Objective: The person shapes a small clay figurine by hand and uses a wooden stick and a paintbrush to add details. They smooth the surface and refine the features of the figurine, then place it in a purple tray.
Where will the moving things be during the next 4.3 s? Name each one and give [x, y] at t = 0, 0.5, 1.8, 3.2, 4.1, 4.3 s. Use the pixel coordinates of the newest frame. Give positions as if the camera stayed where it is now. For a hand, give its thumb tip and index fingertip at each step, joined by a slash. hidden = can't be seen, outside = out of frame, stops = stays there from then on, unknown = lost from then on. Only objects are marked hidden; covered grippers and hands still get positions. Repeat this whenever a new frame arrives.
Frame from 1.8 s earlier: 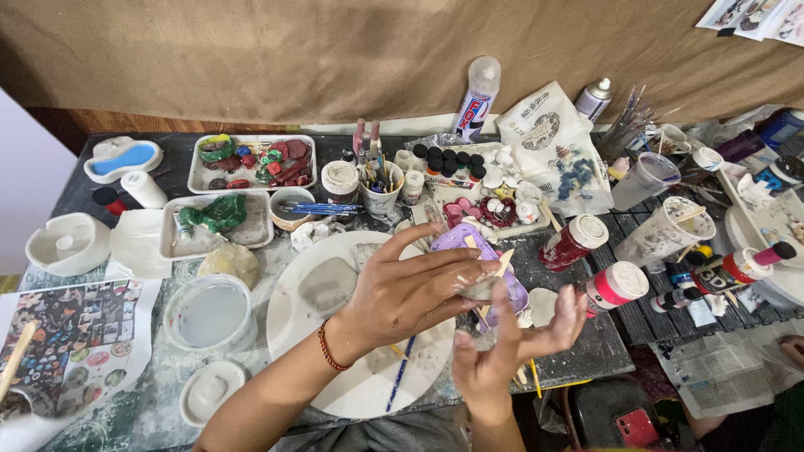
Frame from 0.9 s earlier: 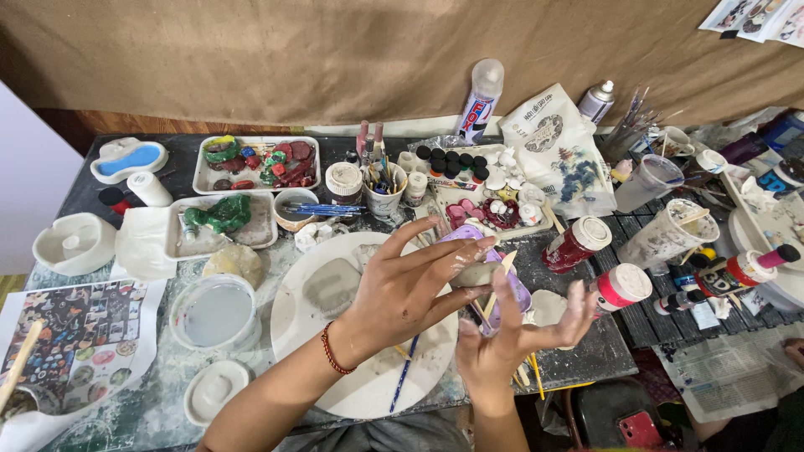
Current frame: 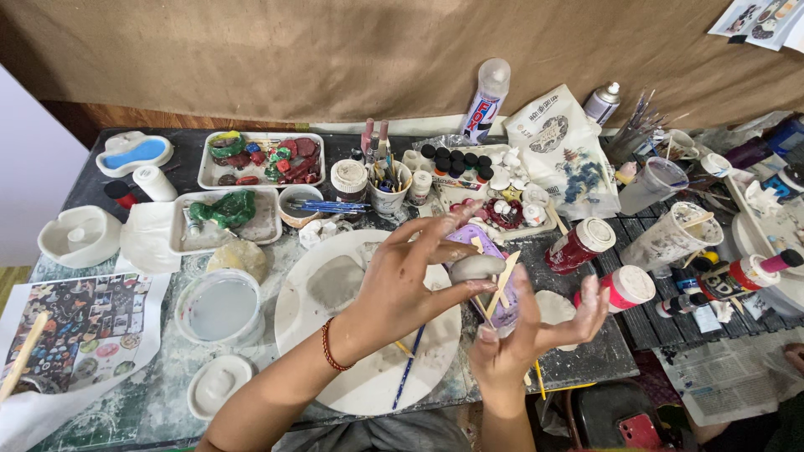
small gray clay figurine: [476, 269] [476, 271] [508, 300] [502, 287] [477, 307] [397, 314]
left hand: [483, 296]/[469, 208] [481, 295]/[451, 197] [488, 306]/[512, 276] [481, 289]/[498, 265] [462, 304]/[482, 280] [379, 301]/[402, 292]
right hand: [491, 330]/[520, 271] [490, 331]/[502, 274] [484, 367]/[495, 296] [507, 385]/[492, 312] [491, 403]/[491, 358] [464, 375]/[482, 375]

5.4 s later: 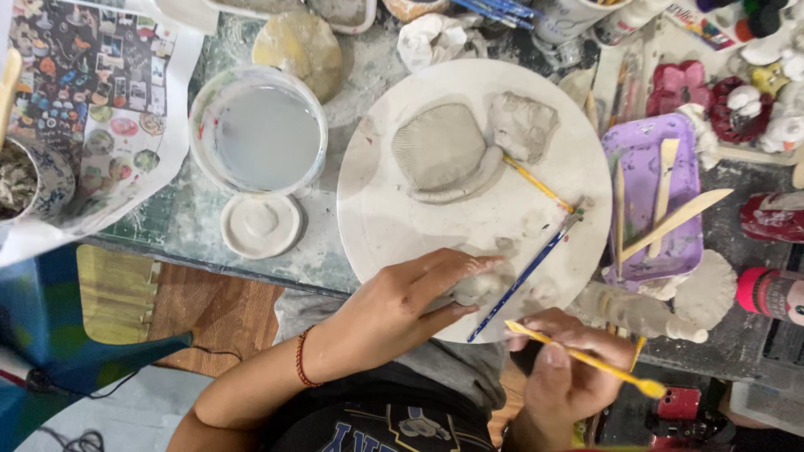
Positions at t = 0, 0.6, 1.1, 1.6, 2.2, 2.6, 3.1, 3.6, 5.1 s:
yellow sculpting tool: [585, 359] [538, 373] [534, 366] [525, 364] [524, 366] [521, 363] [519, 362] [576, 364] [558, 361]
left hand: [470, 318]/[490, 259] [472, 312]/[485, 266] [478, 303]/[484, 257] [475, 306]/[485, 260] [476, 302]/[487, 261] [475, 299]/[488, 262] [481, 299]/[489, 260] [480, 321]/[493, 264] [480, 313]/[508, 256]
right hand: [551, 342]/[570, 333] [516, 353]/[542, 356] [510, 348]/[539, 351] [504, 345]/[528, 339] [507, 349]/[532, 347] [500, 342]/[525, 335] [499, 344]/[514, 339] [561, 351]/[574, 342] [540, 337]/[546, 343]

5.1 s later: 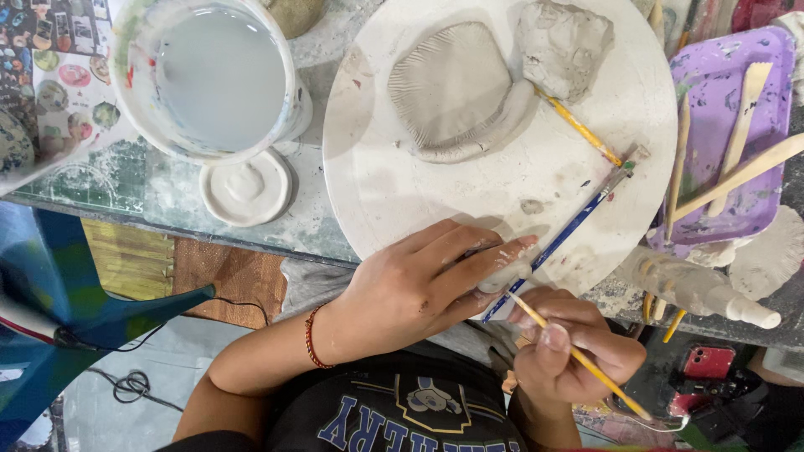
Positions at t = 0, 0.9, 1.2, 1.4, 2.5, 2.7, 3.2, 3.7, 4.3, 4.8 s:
small gray clay figurine: [502, 276] [507, 278] [510, 279] [514, 279] [509, 291] [504, 297] [506, 286] [509, 284] [511, 286] [512, 294]
yellow sculpting tool: [579, 355] [559, 363] [562, 363] [564, 361] [611, 347] [609, 346] [569, 364] [554, 365] [570, 384] [611, 366]
left hand: [489, 303]/[525, 240] [496, 299]/[528, 256] [494, 300]/[531, 257] [492, 301]/[535, 258] [497, 322]/[517, 262] [493, 330]/[522, 266] [490, 312]/[525, 265] [497, 311]/[529, 265] [498, 310]/[529, 270] [506, 324]/[514, 267]
right hand: [560, 328]/[566, 333] [538, 332]/[574, 345] [544, 331]/[578, 341] [542, 319]/[551, 343] [614, 341]/[615, 333] [604, 346]/[611, 330] [539, 340]/[554, 344] [534, 325]/[553, 341] [537, 366]/[554, 361] [603, 346]/[616, 347]

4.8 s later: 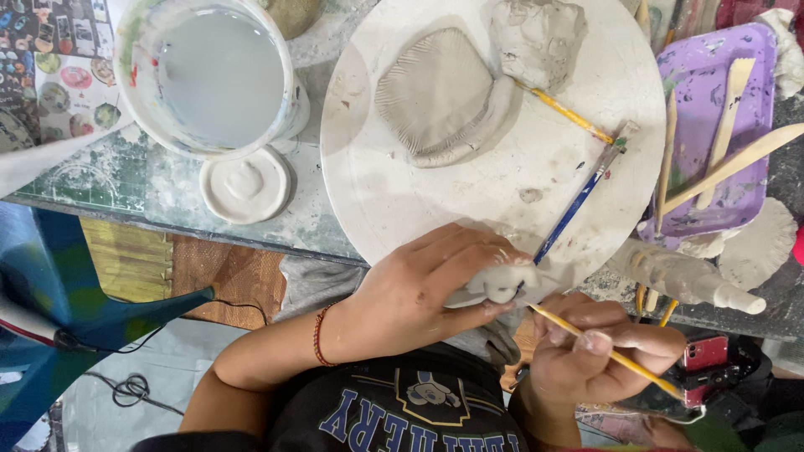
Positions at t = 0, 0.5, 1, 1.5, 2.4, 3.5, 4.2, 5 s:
small gray clay figurine: [505, 282] [503, 278] [522, 268] stops
yellow sculpting tool: [605, 352] [627, 349] [594, 365] [564, 357] [568, 357] [561, 357] [570, 357] [574, 367]
left hand: [500, 312]/[506, 256] [505, 328]/[530, 228] [491, 225]/[567, 260] [496, 231]/[563, 266] [497, 237]/[555, 270] [502, 240]/[555, 272] [502, 237]/[553, 273] [497, 231]/[552, 270]
right hand: [596, 332]/[611, 334] [639, 346]/[626, 331] [574, 345]/[609, 344] [538, 329]/[584, 342] [542, 328]/[588, 334] [537, 331]/[580, 338] [541, 327]/[590, 332] [550, 342]/[598, 349]

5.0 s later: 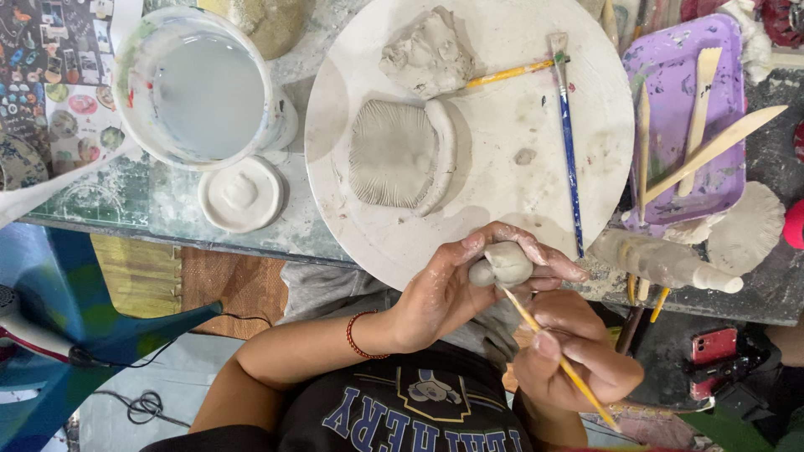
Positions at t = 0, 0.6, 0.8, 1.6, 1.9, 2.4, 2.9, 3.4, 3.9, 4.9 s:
small gray clay figurine: [502, 265] [503, 268] [504, 268] [502, 265] [504, 261] [505, 263] [521, 268] [512, 319] [510, 304] [513, 312]
yellow sculpting tool: [562, 359] [540, 350] [554, 355] [578, 357] [608, 354] [620, 323] [640, 319] [644, 337] [614, 329] [625, 321]
round white turntable: [470, 136] [470, 136] [470, 136] [470, 136] [470, 136] [470, 136] [470, 136] [468, 155] stops
left hand: [479, 231]/[532, 265] [483, 234]/[535, 273] [483, 231]/[535, 274] [479, 230]/[533, 263] [469, 224]/[534, 258] [476, 232]/[560, 232] [503, 282]/[550, 208] [512, 372]/[525, 266] [512, 356]/[518, 264] [513, 365]/[525, 282]
right hand: [537, 336]/[584, 341] [524, 323]/[553, 328] [533, 334]/[576, 335] [564, 341]/[596, 340] [602, 334]/[614, 331] [627, 312]/[614, 309] [645, 306]/[628, 315] [648, 327]/[633, 325] [612, 317]/[611, 310] [615, 303]/[625, 311]

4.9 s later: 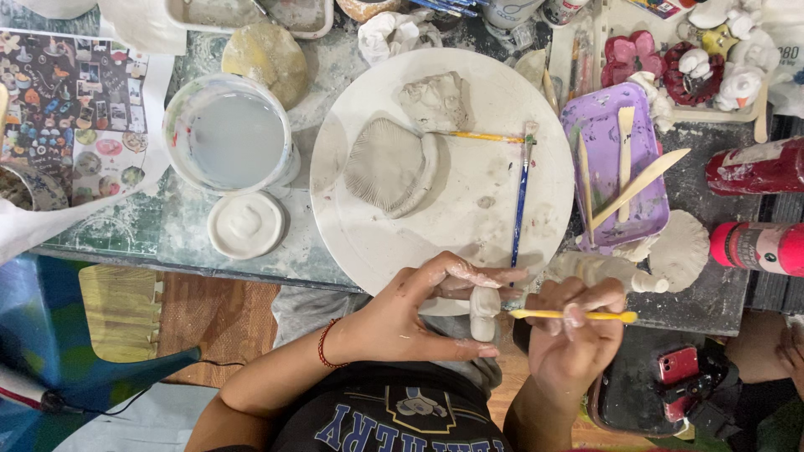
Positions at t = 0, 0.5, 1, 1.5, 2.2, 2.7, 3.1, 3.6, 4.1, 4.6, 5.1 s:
small gray clay figurine: [484, 313] [472, 303] [473, 300] [477, 297] [476, 295] [477, 291] [473, 284] [331, 271] [17, 301] outside outside
yellow sculpting tool: [573, 315] [535, 252] [445, 197] [445, 197] [445, 197] [445, 197] [445, 197] [445, 197] hidden hidden hidden
flat wooden stick: [2, 113] [2, 113] [2, 113] [2, 113] [2, 113] [2, 113] [2, 113] [2, 113] [2, 113] [41, 155] [43, 139]
left hand: [486, 359]/[491, 286] [467, 351]/[484, 275] [468, 344]/[487, 270] [470, 343]/[491, 269] [470, 338]/[489, 262] [472, 336]/[490, 260] [470, 326]/[483, 253] [351, 315]/[325, 232] [76, 317]/outside outside outside
right hand: [568, 306]/[577, 313] [529, 273]/[545, 255] [488, 307]/[504, 302] [487, 304]/[502, 301] [486, 305]/[504, 305] [488, 301]/[506, 301] [528, 298]/[548, 297] [414, 247]/[434, 246] [54, 297]/[7, 268] outside outside

